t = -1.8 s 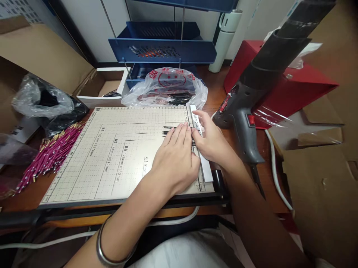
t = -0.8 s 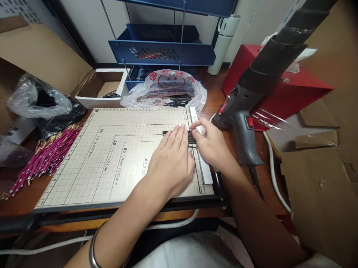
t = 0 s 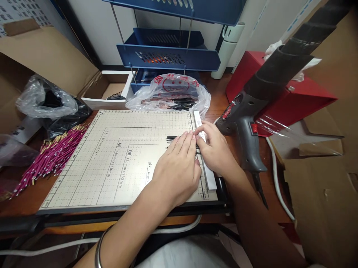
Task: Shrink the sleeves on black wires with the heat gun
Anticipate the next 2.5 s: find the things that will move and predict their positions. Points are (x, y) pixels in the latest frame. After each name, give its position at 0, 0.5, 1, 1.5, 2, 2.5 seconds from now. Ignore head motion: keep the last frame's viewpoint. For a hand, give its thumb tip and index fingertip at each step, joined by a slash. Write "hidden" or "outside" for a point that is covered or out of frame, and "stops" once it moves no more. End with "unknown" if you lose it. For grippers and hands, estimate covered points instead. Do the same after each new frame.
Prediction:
left hand: (197, 158)/(194, 138) (193, 150)/(187, 129) (193, 150)/(188, 131) (195, 150)/(189, 132) (196, 154)/(189, 134) (197, 155)/(190, 136)
right hand: (197, 137)/(192, 136) (198, 135)/(193, 135) (197, 137)/(192, 138) (196, 139)/(192, 138) (197, 139)/(193, 138) (199, 133)/(198, 119)

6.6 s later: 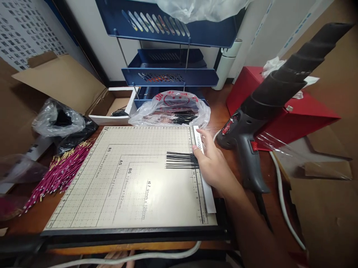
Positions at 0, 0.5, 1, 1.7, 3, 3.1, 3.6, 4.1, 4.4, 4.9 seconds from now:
black sleeved wire: hidden hidden hidden (183, 151) (182, 141) (182, 141) (183, 141) stops
right hand: (194, 145)/(194, 130) (196, 144)/(196, 128) (195, 148)/(196, 129) (194, 141)/(192, 127) (186, 138)/(191, 121) (187, 137)/(191, 120) (190, 141)/(187, 122) (191, 142)/(191, 122) (192, 141)/(190, 123) (193, 142)/(189, 128)

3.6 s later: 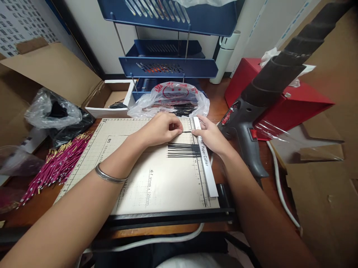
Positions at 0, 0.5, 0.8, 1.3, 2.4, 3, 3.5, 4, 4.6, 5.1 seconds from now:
black sleeved wire: hidden hidden hidden (185, 144) (185, 134) stops
black sleeved wire: hidden hidden hidden hidden hidden hidden (186, 146) (185, 139) (186, 137) (185, 136)
left hand: (179, 131)/(181, 133) (182, 130)/(183, 132) (184, 131)/(183, 134) (186, 142)/(184, 145) (182, 134)/(181, 137) (182, 132)/(182, 135) (188, 142)/(187, 146) (181, 137)/(180, 142) (182, 136)/(181, 140) (183, 133)/(182, 135)

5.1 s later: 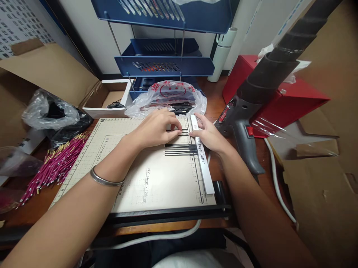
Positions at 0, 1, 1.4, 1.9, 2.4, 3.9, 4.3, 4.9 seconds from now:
black sleeved wire: hidden hidden hidden hidden (182, 145) (182, 138) stops
left hand: (180, 131)/(179, 134) (179, 130)/(178, 134) (179, 131)/(178, 134) (179, 132)/(177, 135) (185, 141)/(183, 145) (179, 136)/(178, 140) stops
right hand: (188, 134)/(186, 110) (187, 132)/(189, 112) (187, 132)/(189, 112) (188, 133)/(186, 111) (191, 140)/(184, 124) (188, 138)/(185, 119) stops

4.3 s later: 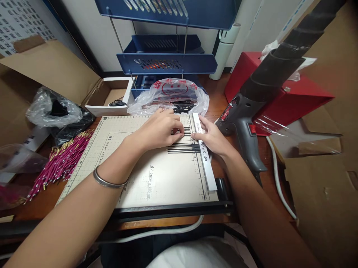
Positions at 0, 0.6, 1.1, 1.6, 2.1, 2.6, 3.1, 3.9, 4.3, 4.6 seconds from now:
left hand: (182, 134)/(180, 137) (182, 134)/(180, 137) (184, 137)/(182, 140) (182, 140)/(181, 144) (180, 138)/(179, 142) stops

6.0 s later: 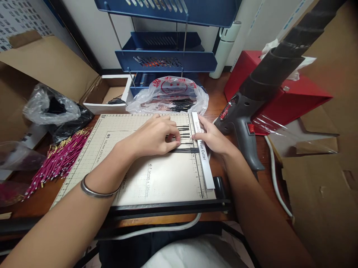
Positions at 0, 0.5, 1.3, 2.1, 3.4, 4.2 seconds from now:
right hand: (192, 137)/(185, 116) (190, 139)/(185, 115) (190, 140)/(186, 117) (190, 141)/(185, 115) (191, 142)/(185, 114) (185, 143)/(185, 115)

